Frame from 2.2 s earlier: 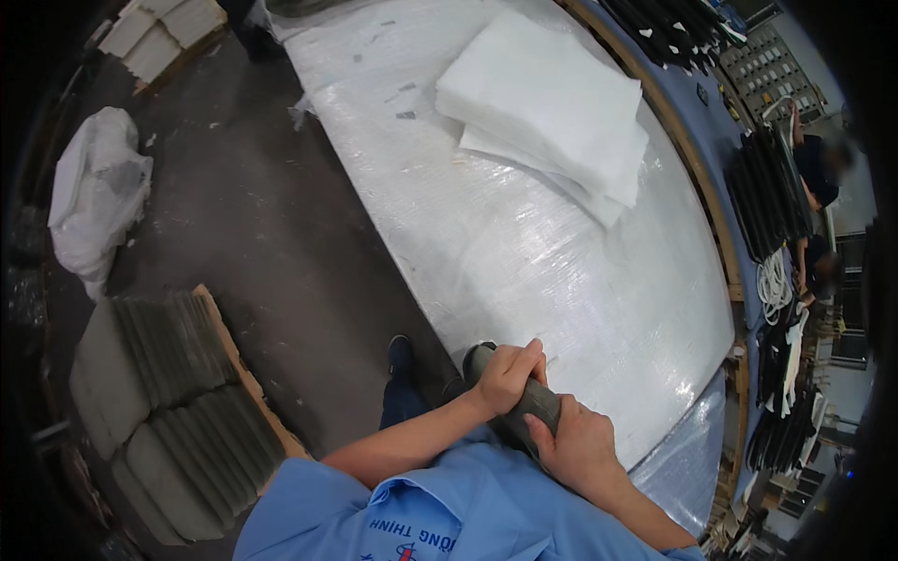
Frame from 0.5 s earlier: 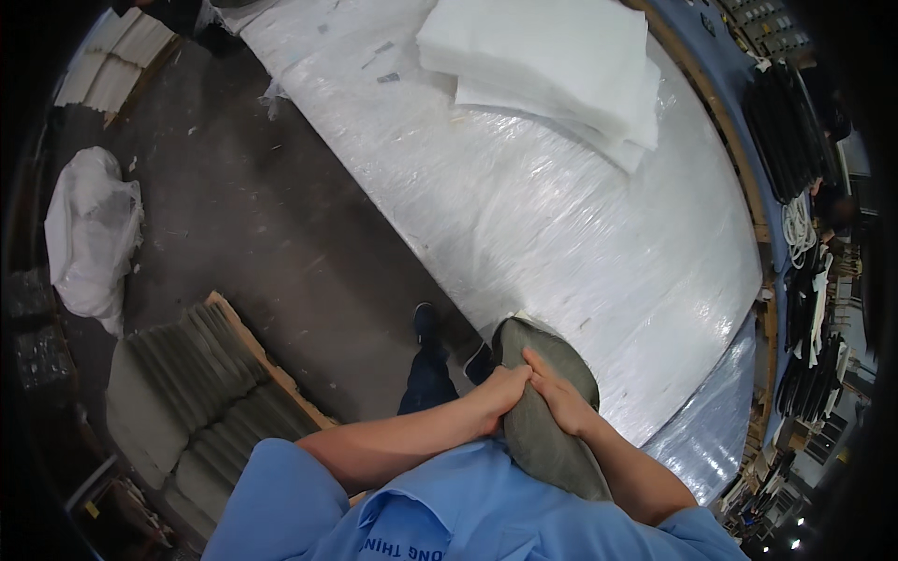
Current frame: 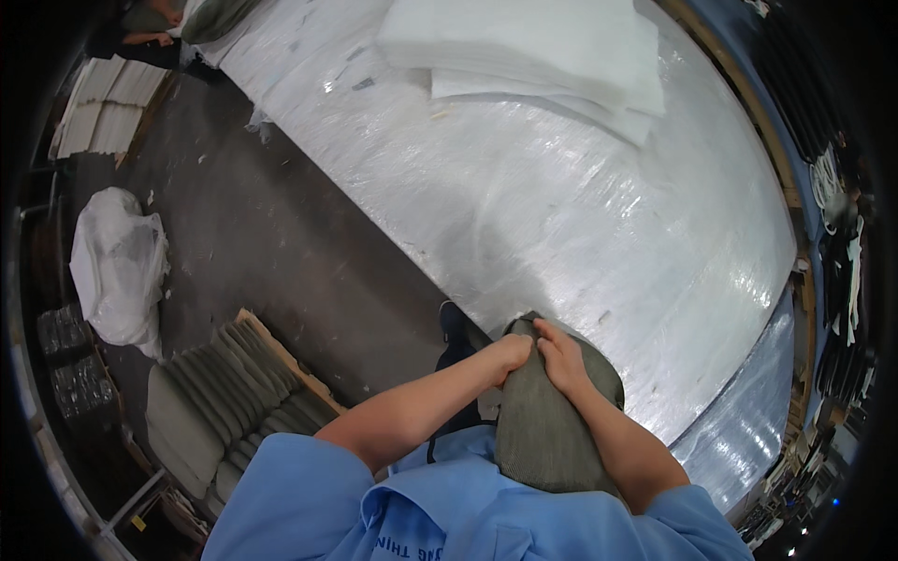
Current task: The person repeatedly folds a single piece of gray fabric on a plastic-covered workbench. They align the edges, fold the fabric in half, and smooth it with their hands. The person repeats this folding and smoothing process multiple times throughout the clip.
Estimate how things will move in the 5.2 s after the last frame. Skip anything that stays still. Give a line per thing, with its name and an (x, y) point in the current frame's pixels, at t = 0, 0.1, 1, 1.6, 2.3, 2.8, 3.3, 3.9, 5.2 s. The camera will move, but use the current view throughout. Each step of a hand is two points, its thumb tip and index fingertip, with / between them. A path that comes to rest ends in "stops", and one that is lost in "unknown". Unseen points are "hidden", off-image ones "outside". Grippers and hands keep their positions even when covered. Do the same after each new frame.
gray-green fabric-covered cushion: (553, 412) (553, 411) (549, 418) (527, 416) (524, 419) (519, 430) (519, 426) (517, 426) (547, 414)
left hand: (530, 342)/(531, 354) (534, 341)/(534, 354) (528, 341)/(528, 355) (530, 339)/(520, 353) (550, 332)/(554, 322) (561, 328)/(570, 321) (552, 338)/(543, 334) (565, 327)/(555, 322) (531, 361)/(538, 397)
right hand: (543, 342)/(539, 317) (553, 331)/(554, 309) (550, 342)/(553, 345) (549, 317)/(554, 332) (555, 341)/(557, 342) (564, 334)/(566, 337) (561, 347)/(566, 356) (573, 338)/(575, 347) (581, 332)/(586, 340)

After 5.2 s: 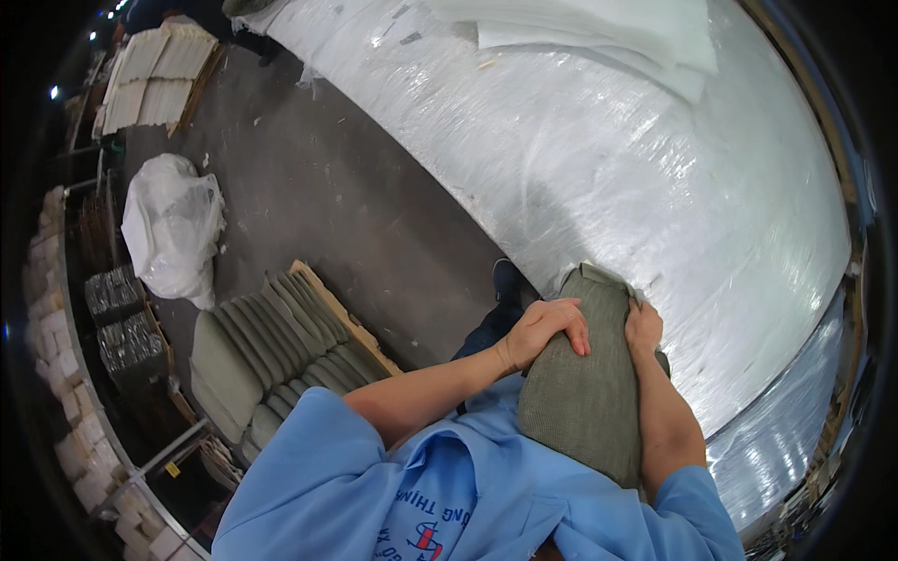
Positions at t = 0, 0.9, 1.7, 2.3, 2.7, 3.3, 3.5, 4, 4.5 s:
gray-green fabric-covered cushion: (586, 379) (641, 370) (651, 361) (644, 364) (634, 365) (703, 364) (668, 355) (671, 342) (671, 321)
left hand: (571, 311)/(577, 352) (577, 262)/(595, 285) (581, 279)/(601, 291) (583, 277)/(599, 285) (573, 270)/(581, 265) (740, 230)/(741, 166) (765, 242)/(763, 166) (739, 208)/(746, 128) (702, 160)/(717, 130)
right hand: (632, 298)/(636, 308) (648, 299)/(648, 312) (639, 298)/(641, 309) (609, 266)/(619, 275) (613, 262)/(623, 271) (797, 189)/(776, 203) (785, 213)/(764, 215) (745, 189)/(736, 197) (729, 160)/(723, 152)

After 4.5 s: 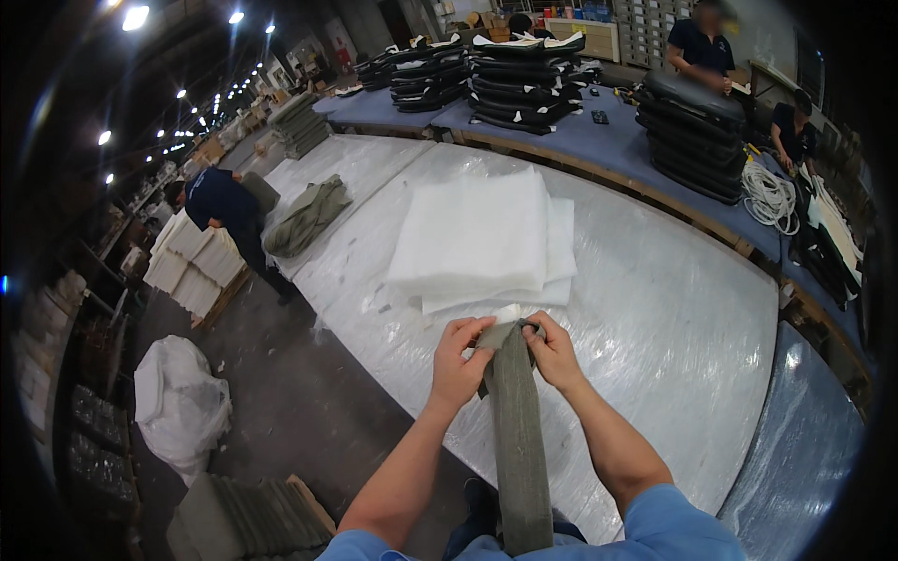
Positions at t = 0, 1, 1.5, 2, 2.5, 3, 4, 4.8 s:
left hand: (489, 341)/(492, 323) (487, 313)/(490, 310) (493, 309)/(492, 319) (501, 308)/(495, 299) (498, 298)/(493, 307) (488, 295)/(485, 298) (490, 294)/(492, 311) (490, 295)/(496, 307)
right hand: (522, 332)/(522, 330) (517, 313)/(517, 315) (517, 304)/(519, 315) (527, 299)/(523, 314) (515, 291)/(511, 311) (512, 290)/(504, 310) (505, 291)/(506, 317) (518, 291)/(513, 309)

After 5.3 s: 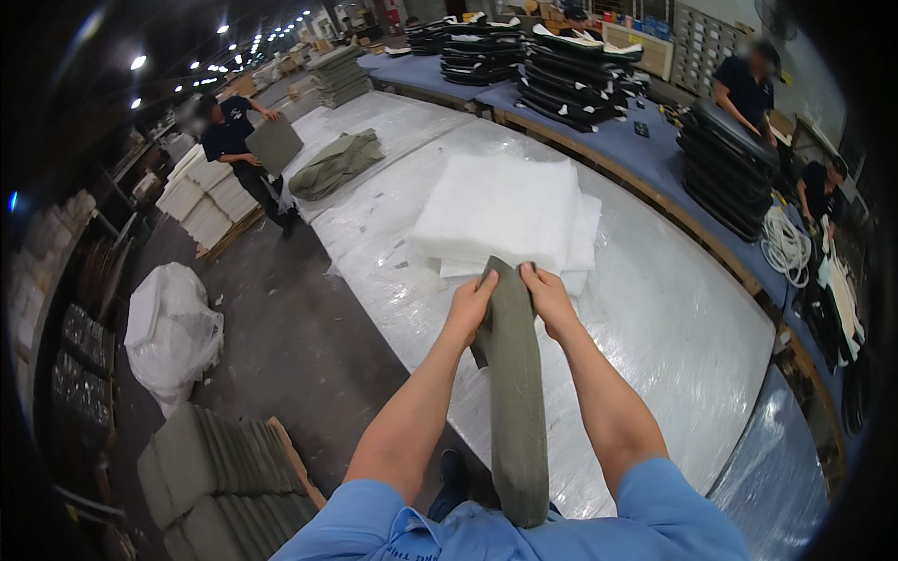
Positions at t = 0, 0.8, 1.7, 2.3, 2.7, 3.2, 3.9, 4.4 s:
gray-green fabric-covered cushion: (515, 390) (516, 384) (535, 412) (516, 436) (517, 440) (508, 443) (514, 443) (497, 448)
left hand: (492, 269)/(501, 280) (534, 283)/(547, 293) (591, 362)/(570, 367) (558, 406)/(538, 398) (552, 397)/(542, 394) (568, 400)/(563, 397) stops
right hand: (523, 260)/(516, 282) (580, 274)/(569, 288) (607, 373)/(606, 369) (550, 437)/(550, 438) (564, 433)/(548, 433) (562, 420)/(584, 429) (565, 419)/(567, 420) (571, 408)/(568, 414)

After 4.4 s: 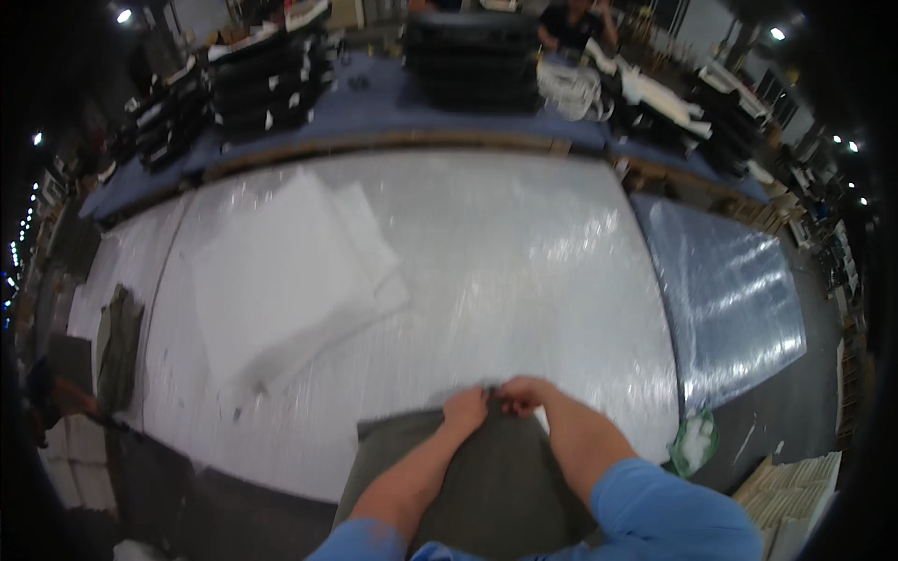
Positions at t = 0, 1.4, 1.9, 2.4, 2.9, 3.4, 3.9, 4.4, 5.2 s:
gray-green fabric-covered cushion: (474, 485) (464, 494) (455, 492) (454, 491) (476, 477) (429, 439) (452, 436) (434, 448) (445, 440)
left hand: (488, 394)/(480, 392) (426, 407)/(413, 413) (408, 413)/(397, 414) (382, 410)/(374, 411) (295, 517)/(320, 503) (290, 442)/(312, 430) (253, 437)/(292, 423) outside unknown
right hand: (493, 396)/(495, 403) (500, 385)/(503, 393) (498, 380)/(501, 388) (494, 376)/(494, 382) (594, 453)/(552, 469) (530, 389)/(503, 401) (582, 396)/(546, 386) (545, 393)/(541, 383) (586, 406)/(572, 393)

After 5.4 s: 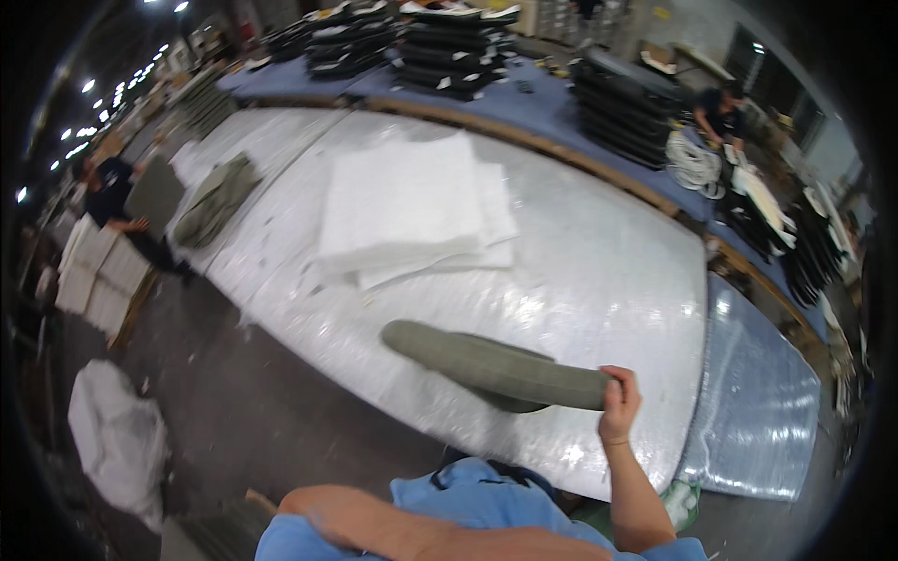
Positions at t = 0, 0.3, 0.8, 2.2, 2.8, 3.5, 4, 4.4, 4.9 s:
left hand: outside (536, 484)/(551, 464) (389, 323)/(414, 324) (456, 377)/(434, 357) (443, 332)/(420, 314) (432, 267)/(433, 255) (421, 255)/(419, 251) (476, 376)/(440, 352) (492, 422)/(451, 394)
right hand: (611, 382)/(607, 372) (619, 382)/(608, 375) (632, 389)/(607, 382) unknown

